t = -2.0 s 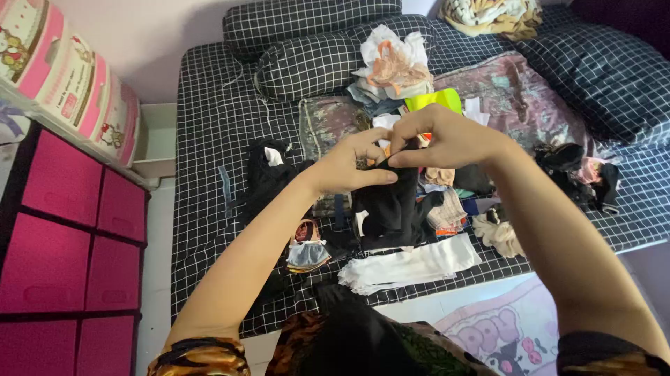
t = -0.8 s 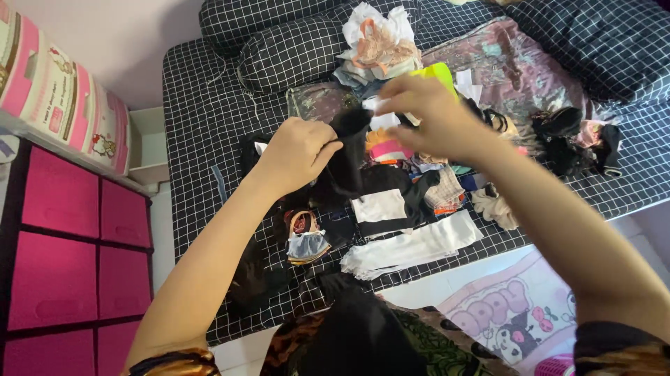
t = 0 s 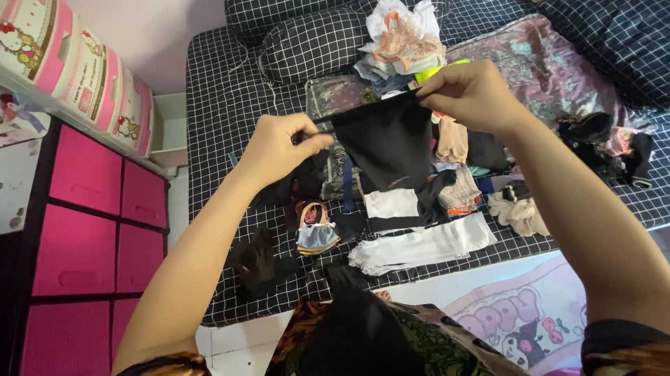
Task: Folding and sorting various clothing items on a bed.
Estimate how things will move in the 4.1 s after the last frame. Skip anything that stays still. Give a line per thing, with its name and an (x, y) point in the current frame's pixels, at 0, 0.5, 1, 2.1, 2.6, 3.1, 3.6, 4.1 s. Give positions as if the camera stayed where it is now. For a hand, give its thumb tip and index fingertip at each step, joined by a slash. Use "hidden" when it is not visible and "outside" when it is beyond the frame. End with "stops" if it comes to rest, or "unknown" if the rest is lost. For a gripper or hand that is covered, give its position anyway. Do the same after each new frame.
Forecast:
black cloth with small logo: (385, 144) (382, 138) (373, 119) (397, 165) (403, 172) (400, 172) (392, 165) (398, 171)
left hand: (328, 141)/(316, 145) (331, 101)/(324, 98) (329, 74)/(327, 68) (377, 227)/(381, 223) (391, 149)/(388, 149) (401, 198)/(403, 177) (408, 220)/(420, 194) (402, 228)/(420, 205)
right hand: (426, 99)/(423, 94) (431, 88)/(420, 78) (401, 54)/(394, 47) (411, 229)/(403, 202) (408, 224)/(409, 223) (412, 238)/(417, 245) (412, 226)/(431, 202) (454, 213)/(452, 200)

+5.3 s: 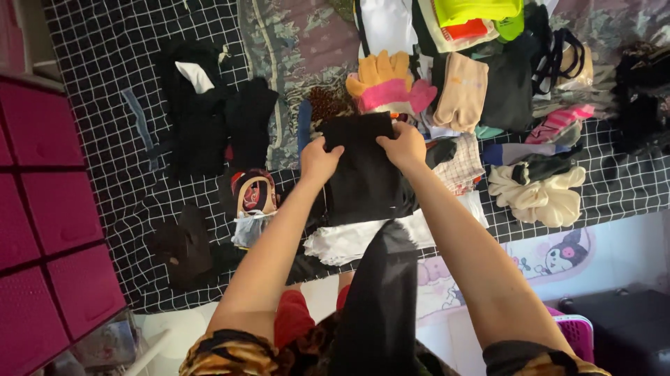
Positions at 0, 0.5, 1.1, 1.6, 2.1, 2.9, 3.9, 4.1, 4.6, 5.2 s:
black cloth with small logo: (362, 167) (363, 165) (379, 154) (368, 197) (369, 202) (384, 157) (391, 34) (385, 57) (376, 47) (383, 36)
small black sock with pale trim: (197, 52) (197, 52) (197, 52) (197, 52) (197, 52) (197, 52) (197, 52) (197, 52) (197, 52) (201, 79)
left hand: (345, 148)/(334, 146) (347, 157)/(333, 138) (350, 181)/(359, 175) (341, 231)/(346, 226) (342, 224)/(344, 214) (375, 183)/(378, 165) (373, 66)/(374, 36) (373, 77)/(370, 57) (343, 72)/(333, 52) (193, 76)/(190, 75)
right hand: (377, 138)/(390, 131) (374, 137)/(366, 133) (438, 187)/(415, 184) (406, 231)/(393, 226) (397, 216)/(395, 202) (404, 159)/(411, 154) (401, 55)/(402, 20) (401, 79)/(407, 46) (367, 78)/(373, 44) (293, 108)/(296, 84)

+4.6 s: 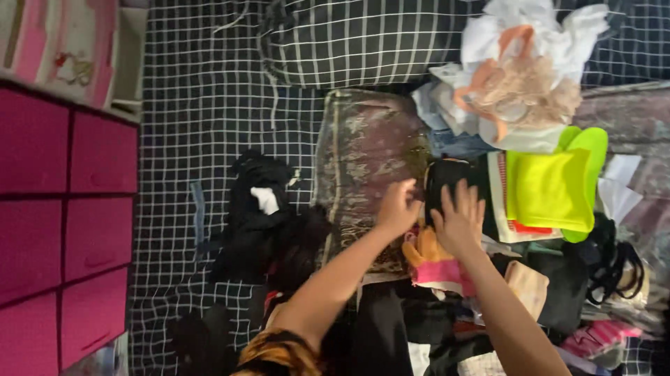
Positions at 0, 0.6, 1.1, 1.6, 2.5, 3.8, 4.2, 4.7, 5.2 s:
black cloth with small logo: (456, 188) (471, 189) stops
small black sock with pale trim: (268, 170) (275, 174) (320, 295) outside outside outside hidden hidden hidden
folded black socks: (304, 243) (304, 243) (304, 243) (304, 243) (304, 243) (304, 243) (304, 243) (304, 243) (279, 290)
dark brown gloves: (201, 341) (201, 341) (201, 341) (201, 341) (201, 341) (201, 341) (201, 341) (201, 341) (215, 324)
left hand: (417, 202)/(411, 180) (266, 165)/(263, 161) (293, 268)/(291, 269) outside outside (493, 355)/(496, 348) (302, 334)/(305, 327) (198, 357)/(204, 349) (223, 336)/(200, 329)
right hand: (438, 211)/(454, 183) (363, 243)/(372, 218) (386, 258)/(369, 246) outside outside outside (387, 337)/(382, 313) (311, 256)/(312, 258) (298, 302)/(297, 264)

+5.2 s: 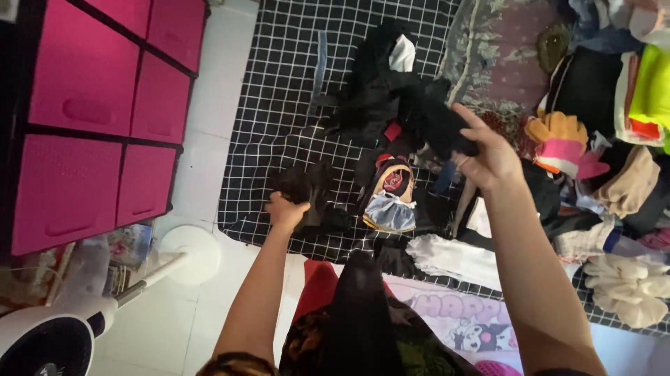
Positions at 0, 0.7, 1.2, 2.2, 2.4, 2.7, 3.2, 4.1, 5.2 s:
folded black socks: (442, 123) (475, 158) (534, 171) (514, 169) (516, 167) (510, 142) (513, 152) hidden hidden
dark brown gloves: (303, 188) (315, 150) (357, 162) (313, 150) stops
small black garment: (361, 113) (361, 113) (369, 117) (381, 122) (363, 125) (350, 124) stops
plain black cloth: (372, 78) (372, 78) (372, 78) (372, 78) (372, 78) (389, 46) (388, 30) (379, 87) (525, 267)
left hand: (305, 202)/(280, 194) (342, 217)/(344, 189) (341, 118)/(357, 120) (398, 116)/(393, 107) (372, 108)/(367, 97) (382, 89)/(388, 83) (359, 16)/(365, 5) outside outside
right hand: (464, 134)/(456, 105) (494, 172)/(491, 129) (559, 177)/(570, 141) (529, 185)/(530, 152) (533, 179)/(533, 146) (529, 157)/(529, 123) (532, 163)/(534, 131) (431, 84)/(431, 64) (559, 221)/(586, 210)

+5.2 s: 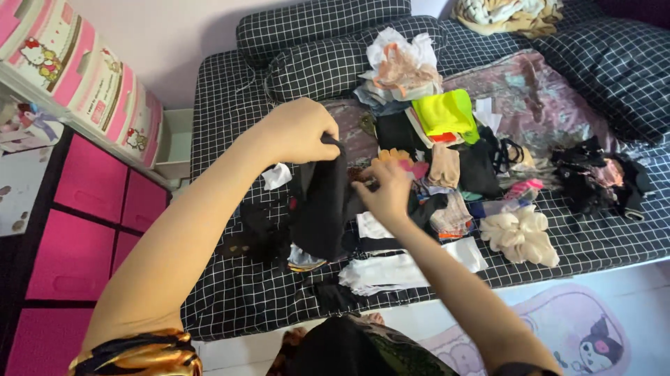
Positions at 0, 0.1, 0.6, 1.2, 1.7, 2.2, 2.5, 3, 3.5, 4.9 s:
plain black cloth: (321, 204) (325, 208) (341, 208) (340, 172) (356, 178) (411, 226) (392, 217) (384, 221) (390, 210) (378, 214)
left hand: (329, 151)/(326, 145) (337, 157)/(335, 150) (337, 165)/(340, 161) (301, 135)/(303, 127) (275, 167)/(267, 168) (397, 181)/(404, 195) (385, 168)/(408, 183) (370, 171)/(388, 183) (383, 171)/(401, 182) (348, 213)/(340, 215)
right hand: (354, 186)/(363, 175) (348, 188)/(347, 181) (345, 194)/(340, 197) (387, 181)/(396, 159) (461, 136)/(452, 124) (433, 120)/(440, 111) (419, 201)/(417, 179) (518, 227)/(528, 221) (398, 187)/(403, 178) (408, 219)/(398, 220)

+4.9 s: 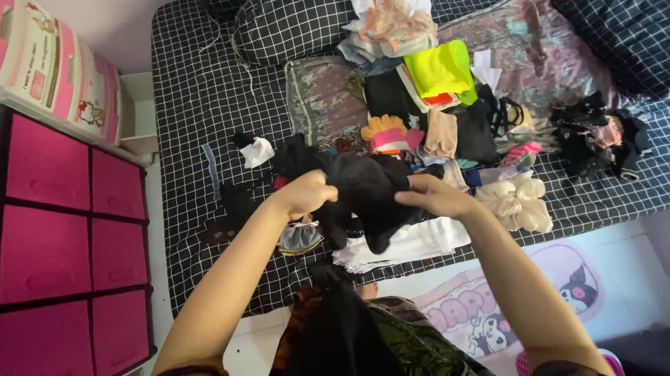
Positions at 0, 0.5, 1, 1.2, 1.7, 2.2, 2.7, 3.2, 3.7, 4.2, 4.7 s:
plain black cloth: (366, 196) (363, 184) (376, 188) (385, 167) (392, 175) (388, 179) (399, 190) (397, 184) (404, 181) stops
left hand: (334, 196)/(325, 199) (323, 192)/(325, 195) (333, 164)/(324, 139) (342, 156)/(348, 131) (366, 217)/(373, 200) (369, 196)/(346, 185) (345, 190)/(350, 196) (349, 174)/(347, 179) (410, 193)/(410, 168) (414, 203)/(412, 170) (397, 167)/(389, 162)
right hand: (398, 198)/(388, 197) (419, 197)/(412, 184) (431, 176)/(438, 155) (432, 149)/(439, 137) (423, 218)/(431, 208) (406, 192)/(415, 198) (371, 220)/(372, 208) (372, 203)/(378, 199) (437, 193)/(441, 196) (433, 182)/(436, 188) (390, 204)/(395, 181)

